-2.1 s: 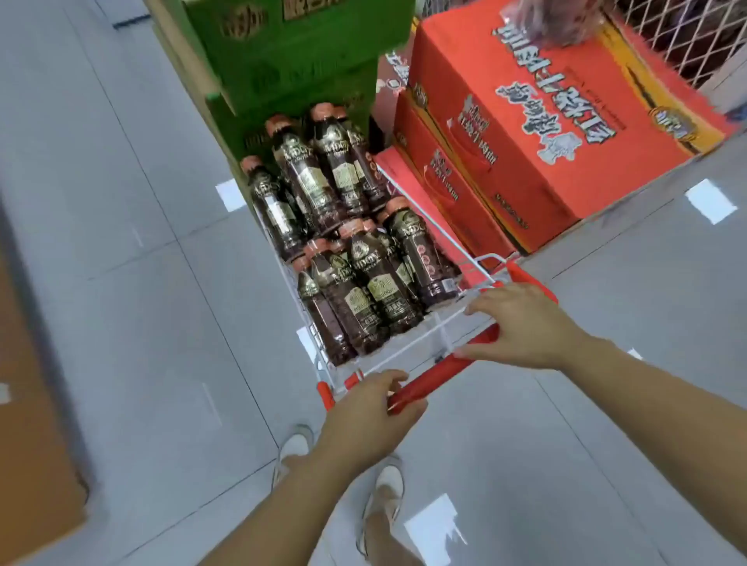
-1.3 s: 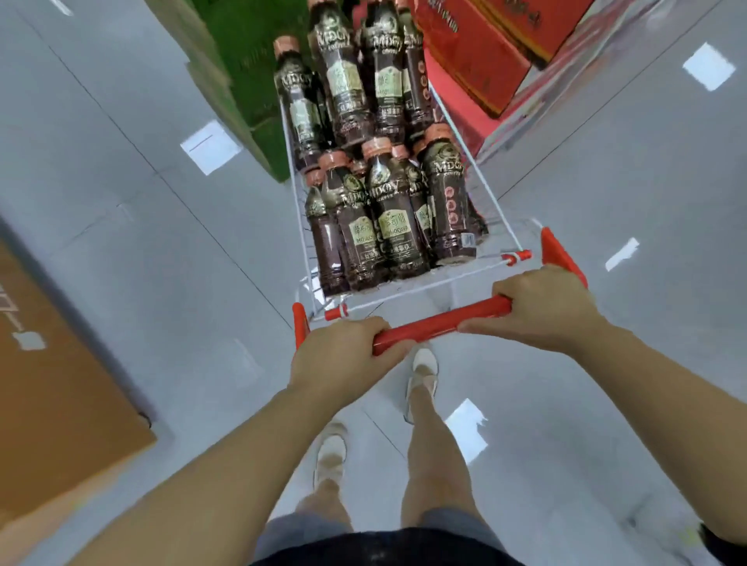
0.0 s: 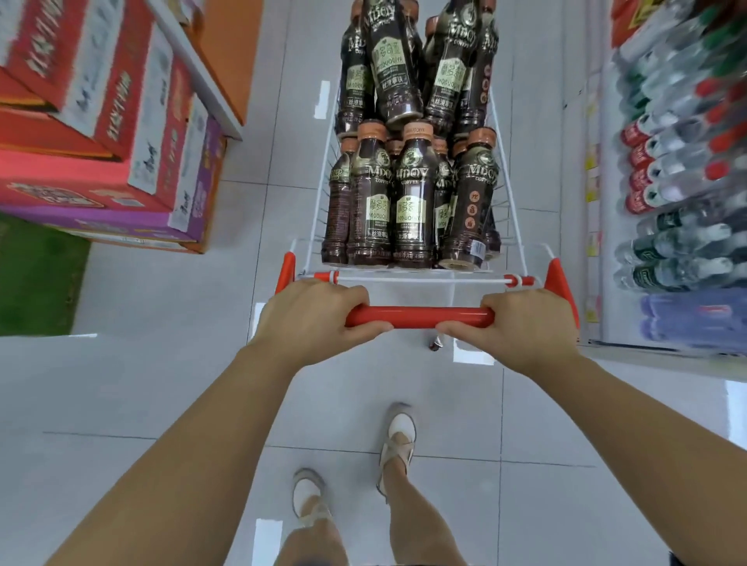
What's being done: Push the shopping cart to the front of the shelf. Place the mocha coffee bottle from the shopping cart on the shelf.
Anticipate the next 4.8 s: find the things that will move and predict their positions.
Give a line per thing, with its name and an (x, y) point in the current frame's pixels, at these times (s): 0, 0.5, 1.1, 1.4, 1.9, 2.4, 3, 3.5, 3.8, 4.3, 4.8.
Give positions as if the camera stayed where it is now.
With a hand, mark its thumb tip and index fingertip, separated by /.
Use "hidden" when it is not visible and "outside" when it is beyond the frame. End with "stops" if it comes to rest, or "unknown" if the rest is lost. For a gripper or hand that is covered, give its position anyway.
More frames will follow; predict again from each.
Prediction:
shopping cart with red handle: (418, 233) (493, 74) outside outside outside outside outside outside stops
mocha coffee bottle: (391, 58) (391, 58) (391, 58) (391, 58) (391, 58) (391, 58) (391, 58) (391, 58) outside outside outside
mocha coffee bottle: (414, 198) (414, 198) (414, 198) (414, 198) (414, 198) (414, 198) (414, 198) (414, 198) outside outside outside
left hand: (391, 321)/(362, 310) (470, 110)/(433, 111) outside outside outside outside outside outside outside outside outside
right hand: (441, 331)/(497, 338) (520, 119)/(558, 151) outside outside outside outside outside outside outside outside outside

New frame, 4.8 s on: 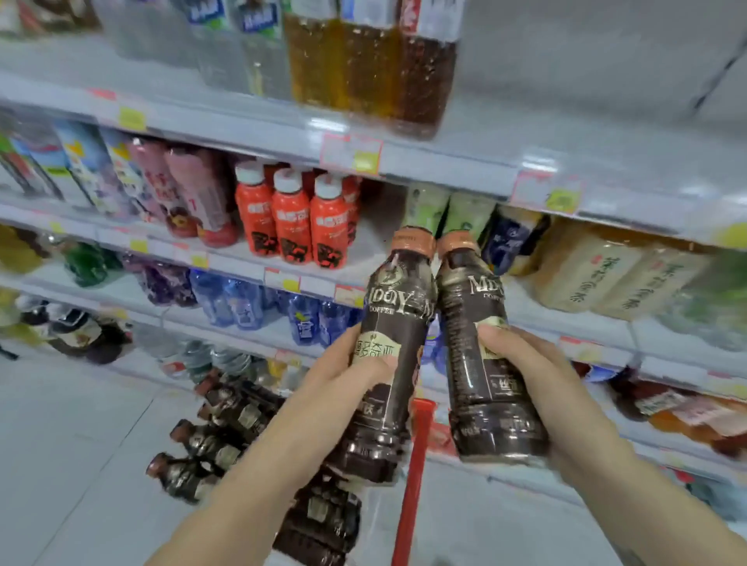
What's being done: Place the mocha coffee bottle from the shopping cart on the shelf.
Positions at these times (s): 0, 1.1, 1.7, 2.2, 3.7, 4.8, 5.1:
mocha coffee bottle: (385, 356) outside outside outside outside hidden hidden
mocha coffee bottle: (484, 350) outside outside outside stops
left hand: (391, 362)/(391, 346) outside outside outside outside (244, 452)/(253, 441) (232, 452)/(222, 437)
right hand: (476, 337)/(462, 346) outside outside outside outside (330, 434)/(327, 406) (330, 444)/(335, 408)

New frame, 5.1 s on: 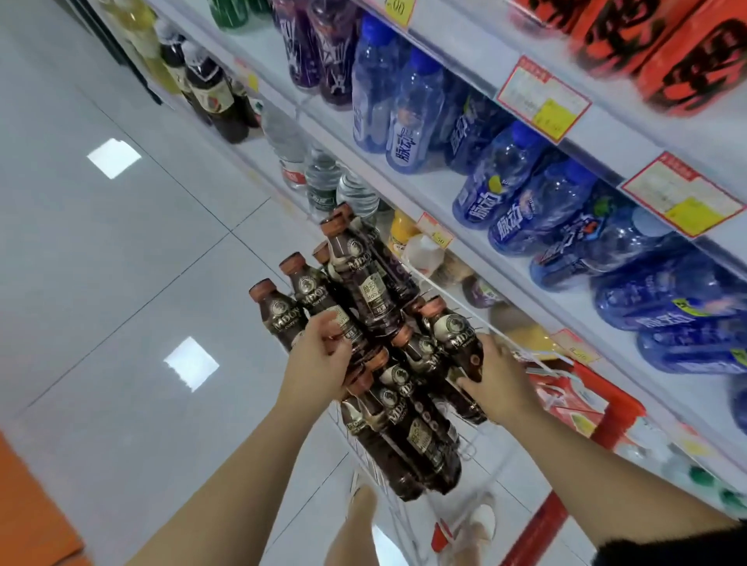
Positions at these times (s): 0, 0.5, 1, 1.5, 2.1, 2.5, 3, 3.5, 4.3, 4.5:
mocha coffee bottle: (362, 278) (361, 271) (525, 380) hidden hidden hidden hidden hidden hidden hidden
mocha coffee bottle: (455, 344) (459, 338) outside hidden hidden hidden hidden hidden hidden hidden
left hand: (344, 336)/(336, 307) (380, 279)/(340, 270) (558, 391)/(502, 296) unknown
right hand: (456, 376)/(478, 333) (460, 368)/(473, 332) (664, 433)/(641, 393) unknown

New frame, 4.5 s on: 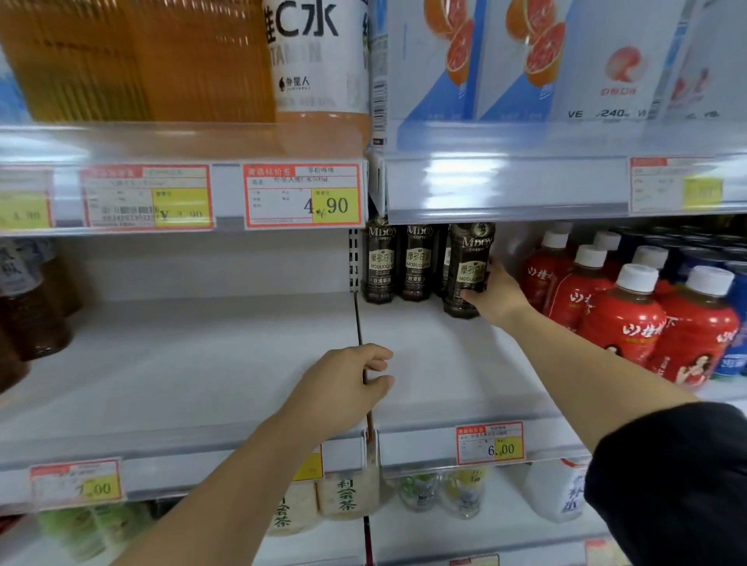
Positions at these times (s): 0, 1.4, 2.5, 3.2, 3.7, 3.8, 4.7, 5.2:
mocha coffee bottle: hidden outside outside outside (409, 335) (404, 326) (391, 282) (388, 274)
mocha coffee bottle: hidden outside outside outside (462, 312) (447, 295) (439, 282) (432, 274)
left hand: (391, 371)/(395, 347) outside outside outside/(311, 514) (435, 300)/(414, 299) (427, 288)/(407, 288) (400, 328)/(378, 297) (392, 306)/(371, 286)
right hand: (461, 294)/(478, 264) outside outside (388, 563)/outside (438, 299)/(443, 300) (429, 289)/(442, 276) (420, 314)/(450, 282) (421, 332)/(421, 303)

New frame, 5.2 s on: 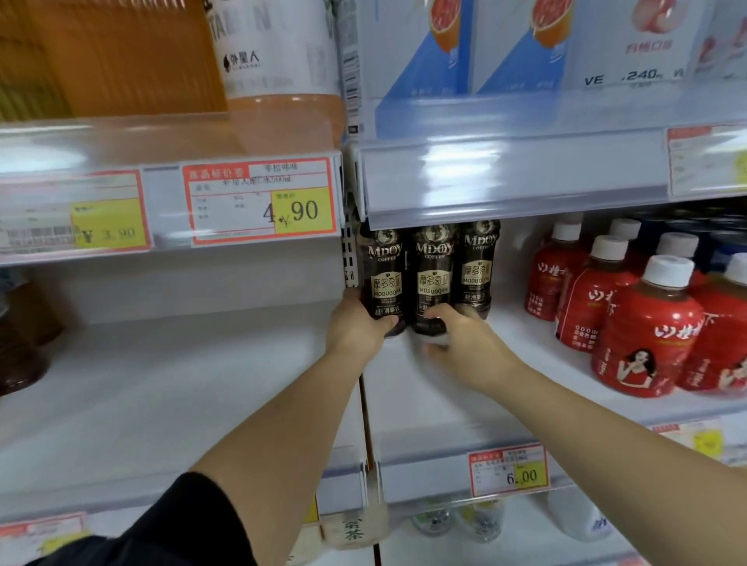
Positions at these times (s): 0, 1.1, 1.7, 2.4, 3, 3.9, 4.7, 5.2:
mocha coffee bottle: (384, 280) hidden hidden hidden hidden (344, 285) hidden hidden
mocha coffee bottle: (433, 278) hidden hidden hidden hidden (406, 299) hidden hidden
mocha coffee bottle: outside outside outside outside outside outside (399, 314) (394, 304)
mocha coffee bottle: hidden hidden outside outside outside (398, 541) (457, 299) (450, 295)
left hand: (391, 315)/(368, 293) outside outside outside outside (302, 502)/(313, 468) (419, 293)/(383, 254) (403, 343)/(390, 295)
right hand: (425, 342)/(422, 309) outside outside outside outside (374, 467)/(415, 387) (434, 299)/(475, 244) (431, 346)/(449, 294)

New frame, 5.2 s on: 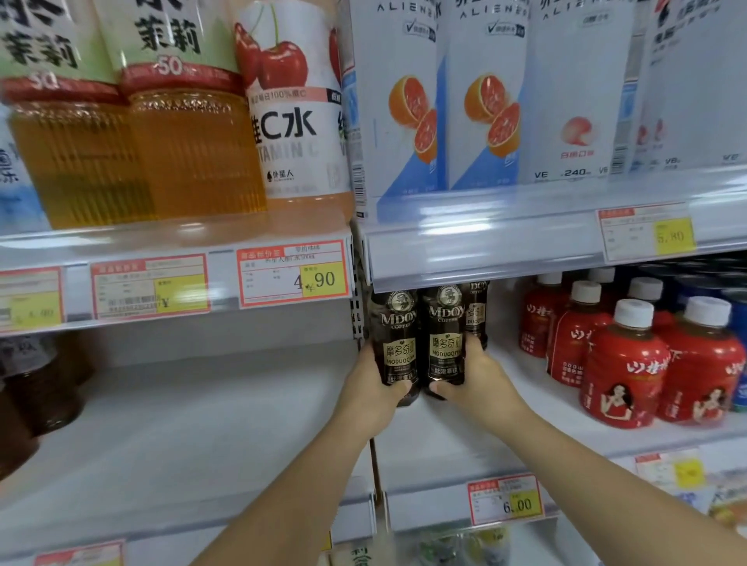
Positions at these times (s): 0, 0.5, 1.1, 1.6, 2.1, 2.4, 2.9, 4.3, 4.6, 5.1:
mocha coffee bottle: (397, 344) (394, 341) (388, 323) stops
mocha coffee bottle: (445, 336) (442, 335) (366, 394) hidden hidden hidden hidden hidden hidden hidden
mocha coffee bottle: outside outside outside outside outside outside outside (422, 440) (429, 392) (432, 375)
mocha coffee bottle: outside outside outside outside outside outside outside (537, 430) (512, 340) (490, 331)
left hand: (406, 380)/(393, 336) (402, 373)/(385, 326) outside outside outside outside outside (450, 457)/(434, 411) (443, 400)/(429, 355) (440, 380)/(427, 338)
right hand: (431, 383)/(445, 335) (427, 381)/(446, 331) outside outside outside outside outside (511, 419)/(507, 419) (493, 345)/(508, 322) (482, 341)/(506, 311)

